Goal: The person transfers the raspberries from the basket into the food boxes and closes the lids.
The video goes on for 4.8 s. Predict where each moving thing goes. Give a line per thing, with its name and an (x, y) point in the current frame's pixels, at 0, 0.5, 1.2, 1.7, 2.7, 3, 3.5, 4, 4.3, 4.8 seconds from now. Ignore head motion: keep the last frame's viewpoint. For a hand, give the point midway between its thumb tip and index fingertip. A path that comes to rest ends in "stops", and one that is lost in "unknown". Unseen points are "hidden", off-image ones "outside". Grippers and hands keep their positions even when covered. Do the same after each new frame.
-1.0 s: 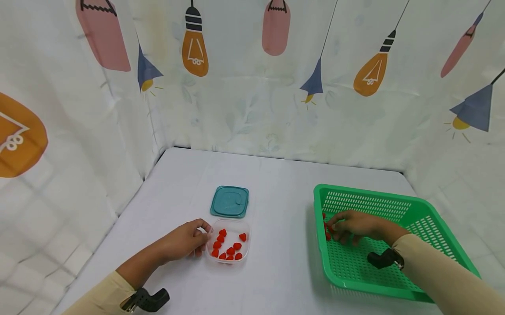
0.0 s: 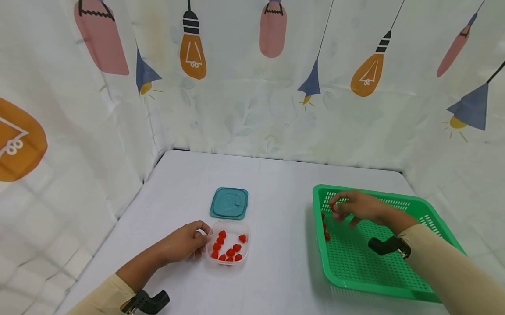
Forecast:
red raspberry: (334, 208) (327, 199) (308, 189) (282, 193) (245, 215) (242, 242) stops
right hand: (327, 208) (322, 200) (301, 192) (274, 194) (234, 218) (239, 215) (282, 204) (317, 207) (323, 216) (326, 231)

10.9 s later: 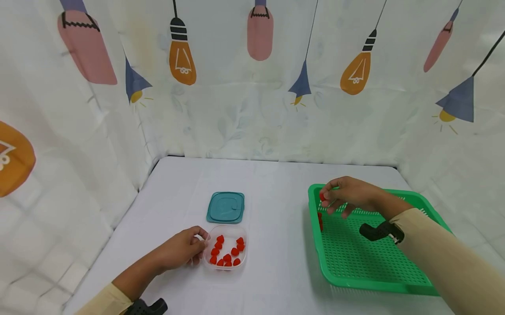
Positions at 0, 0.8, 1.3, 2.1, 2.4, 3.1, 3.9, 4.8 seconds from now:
red raspberry: (323, 197) (293, 194) (274, 200) (247, 214) (241, 228) (223, 251) stops
right hand: (317, 198) (288, 196) (267, 202) (238, 217) (234, 222) (264, 205) (307, 201) (316, 222)

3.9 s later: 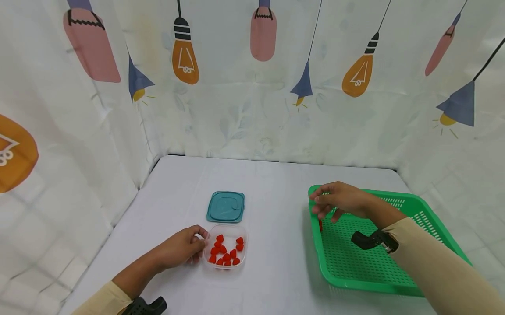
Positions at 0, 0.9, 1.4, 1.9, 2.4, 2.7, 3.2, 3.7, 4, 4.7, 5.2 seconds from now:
red raspberry: (321, 227) (321, 227) (321, 227) (324, 228) (327, 223) (328, 219) (326, 208) (322, 200) (312, 195) (276, 199) (259, 208)
right hand: (307, 202) (316, 222) (317, 227) (319, 233) (320, 224) (320, 220) (319, 206) (316, 200) (304, 195) (267, 199) (248, 209)

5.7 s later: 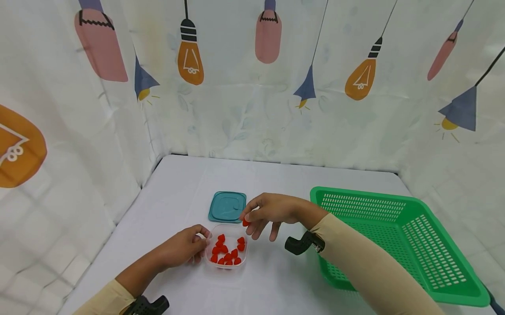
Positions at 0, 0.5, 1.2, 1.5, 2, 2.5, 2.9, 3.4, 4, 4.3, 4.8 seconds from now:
red raspberry: (245, 222) (230, 237) stops
red raspberry: (322, 223) (322, 223) (322, 223) (322, 223) (322, 223) (322, 223) (322, 223) (323, 225) (323, 223) (323, 222) (326, 213)
right hand: (234, 223) (241, 220) (288, 201) (305, 200) (316, 209) (317, 222) (316, 224) (316, 225) (317, 230) (317, 224) (316, 210)

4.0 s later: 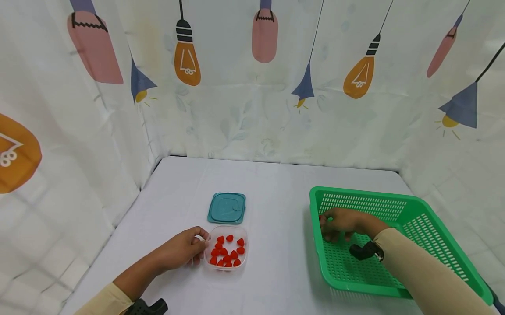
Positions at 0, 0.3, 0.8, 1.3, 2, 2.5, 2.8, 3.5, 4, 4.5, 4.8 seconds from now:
red raspberry: (323, 223) (322, 222) (325, 213) (323, 198) (304, 193) (284, 203) (271, 209) (239, 241) stops
right hand: (317, 231) (316, 225) (315, 211) (317, 200) (296, 194) (274, 204) (260, 210) (236, 226) (264, 209) (301, 203) (314, 204)

